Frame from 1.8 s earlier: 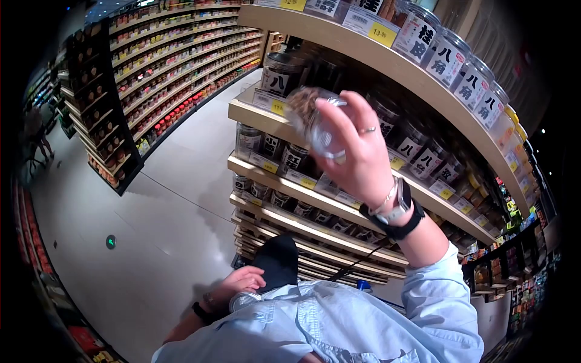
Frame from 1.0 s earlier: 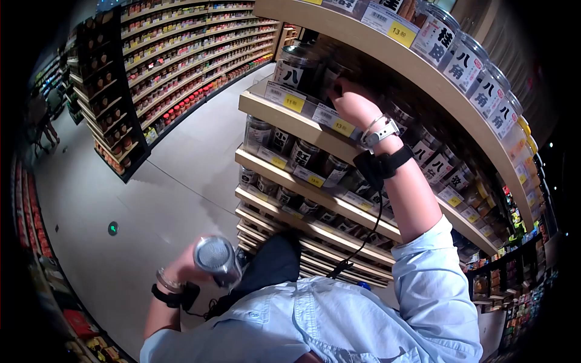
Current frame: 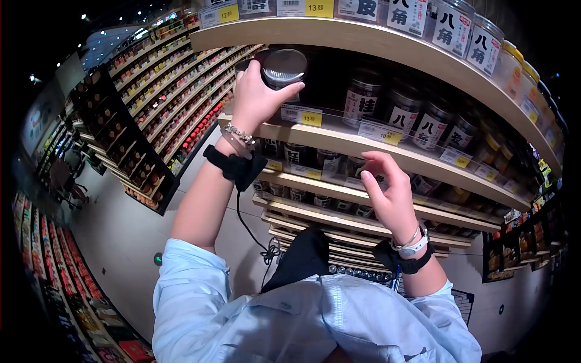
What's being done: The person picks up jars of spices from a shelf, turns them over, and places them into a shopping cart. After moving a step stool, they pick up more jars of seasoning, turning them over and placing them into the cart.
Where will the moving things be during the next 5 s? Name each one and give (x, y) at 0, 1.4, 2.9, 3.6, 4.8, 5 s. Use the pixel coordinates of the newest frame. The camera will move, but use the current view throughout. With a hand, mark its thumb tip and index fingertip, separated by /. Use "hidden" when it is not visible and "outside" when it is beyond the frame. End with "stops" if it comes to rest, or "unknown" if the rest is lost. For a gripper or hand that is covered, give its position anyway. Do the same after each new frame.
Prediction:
clear spice jar with silver lid: (283, 74) hidden (330, 92) (340, 94) (333, 98) (333, 98)
left hand: (299, 85)/(268, 68) (368, 45)/(365, 34) (358, 60)/(355, 53) (362, 83)/(350, 72) (348, 136)/(340, 137) (292, 167)/(293, 174)
right hand: (363, 172)/(365, 154) (370, 173)/(372, 157) (355, 88)/(367, 71) (405, 86)/(412, 79) (470, 192)/(479, 178) (416, 268)/(426, 258)

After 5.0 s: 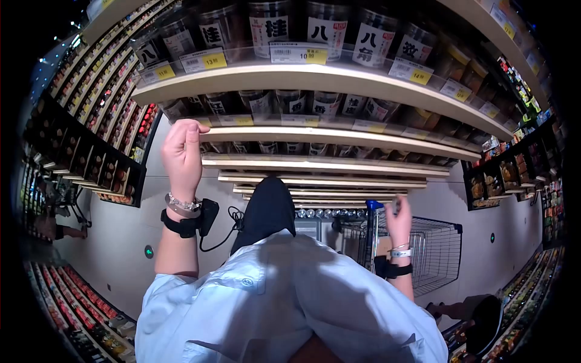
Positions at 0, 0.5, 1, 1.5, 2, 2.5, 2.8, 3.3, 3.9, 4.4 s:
wire shopping cart with blue handle: (413, 251) (406, 253) (402, 253) (404, 252) (403, 254) (397, 253) (394, 254) (400, 255) (407, 255) (421, 254)
left hand: (198, 121)/(204, 128) (271, 143)/(267, 126) (261, 138)/(262, 124) (253, 134)/(263, 125) (256, 134)/(258, 123) (224, 111)/(216, 106) (236, 116)/(227, 107) unknown
right hand: (388, 206)/(399, 194) (362, 255)/(369, 254) (365, 252)/(369, 255) (372, 254)/(376, 256) (374, 260)/(377, 262) stops

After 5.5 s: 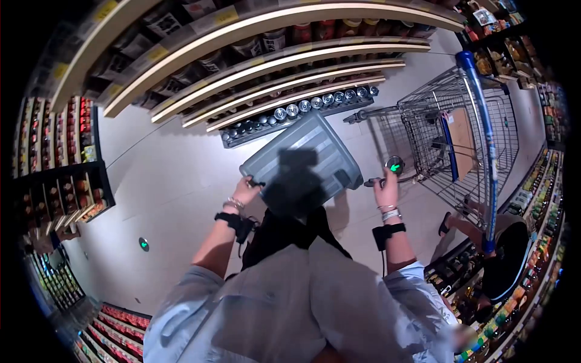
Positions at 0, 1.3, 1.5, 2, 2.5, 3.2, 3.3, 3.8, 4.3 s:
gray plastic step stool: (301, 165) (333, 170) (332, 172) (354, 197) (350, 225) (352, 209) (352, 204) (349, 200) (346, 203)
left hand: (261, 182)/(249, 175) (303, 162)/(287, 137) (305, 163)/(289, 140) (346, 171)/(348, 144) (351, 197)/(364, 183) (323, 209)/(329, 199) (329, 197)/(336, 185) (325, 193)/(334, 185) (327, 170)/(330, 161)
right hand: (376, 177)/(386, 164) (377, 190)/(390, 175) (375, 197)/(389, 183) (360, 243)/(379, 243) (346, 262)/(363, 274) (346, 250)/(353, 264) (339, 244)/(344, 257) (331, 247)/(346, 265) (383, 233)/(395, 238)

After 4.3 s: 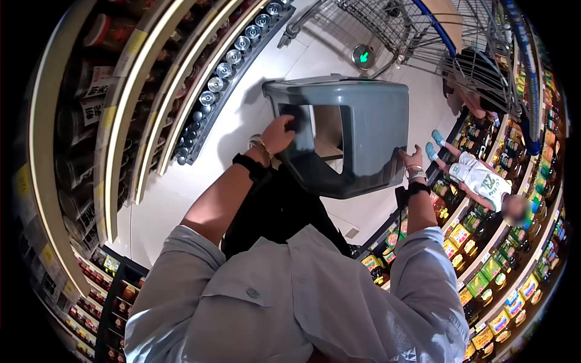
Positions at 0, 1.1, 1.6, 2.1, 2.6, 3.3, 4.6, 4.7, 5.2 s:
gray plastic step stool: (340, 136) (348, 123) (344, 107) (332, 108) (324, 104) (323, 113) (365, 96) stops
wire shopping cart with blue handle: (436, 32) (436, 32) (436, 32) (436, 32) (436, 32) (436, 32) outside outside hidden
left hand: (294, 130)/(291, 115) (341, 72)/(323, 55) (343, 125)/(339, 100) (292, 147)/(300, 130) (291, 146)/(301, 127) (291, 152)/(299, 131) (183, 210)/(182, 188) (179, 196)/(179, 174) unknown
right hand: (399, 148)/(414, 144) (390, 145)/(388, 148) (397, 124)/(414, 114) (351, 65)/(366, 48) (354, 62)/(370, 46) (365, 73)/(383, 53) (493, 2)/(496, 4) (494, 6)/(495, 8) outside

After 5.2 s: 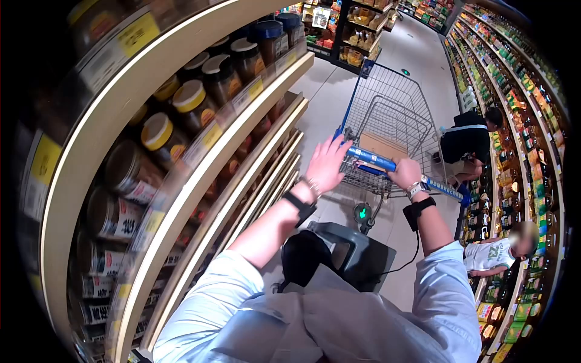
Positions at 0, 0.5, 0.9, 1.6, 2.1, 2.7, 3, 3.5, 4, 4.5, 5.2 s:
wire shopping cart with blue handle: (389, 134) (380, 123) (371, 121) (373, 110) (367, 120) (365, 121) (366, 125) (368, 130) (368, 111) stops
left hand: (342, 170)/(347, 145) (356, 161)/(362, 145) (364, 164)/(367, 148) (358, 162)/(358, 144) (195, 266)/(188, 263) (180, 350)/(175, 347) (183, 360)/(178, 358) (193, 347)/(187, 344) (206, 292)/(200, 286) (231, 257)/(225, 250) (301, 233)/(295, 223)
right hand: (391, 169)/(394, 166) (397, 165)/(401, 162) (401, 158)/(405, 156) (391, 147)/(394, 145) (392, 148)/(393, 144) (376, 162)/(380, 140) (375, 163)/(381, 139) (379, 160)/(382, 139) (387, 86)/(382, 75) outside outside

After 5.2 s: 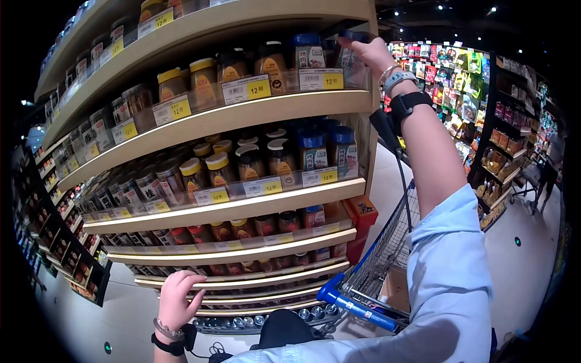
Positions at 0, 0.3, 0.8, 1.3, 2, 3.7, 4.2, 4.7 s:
seasoning jar with blue lid: (353, 60) (388, 56) (413, 188) (408, 253) (396, 272) (390, 282) stops
left hand: (202, 290)/(202, 279) (201, 269)/(205, 255) outside/(351, 343) outside/(321, 359) (293, 334)/(302, 322) unknown
right hand: (340, 41)/(347, 39) (384, 35)/(388, 41) (406, 174)/(420, 142) (403, 247)/(414, 226) (392, 271)/(404, 253) unknown

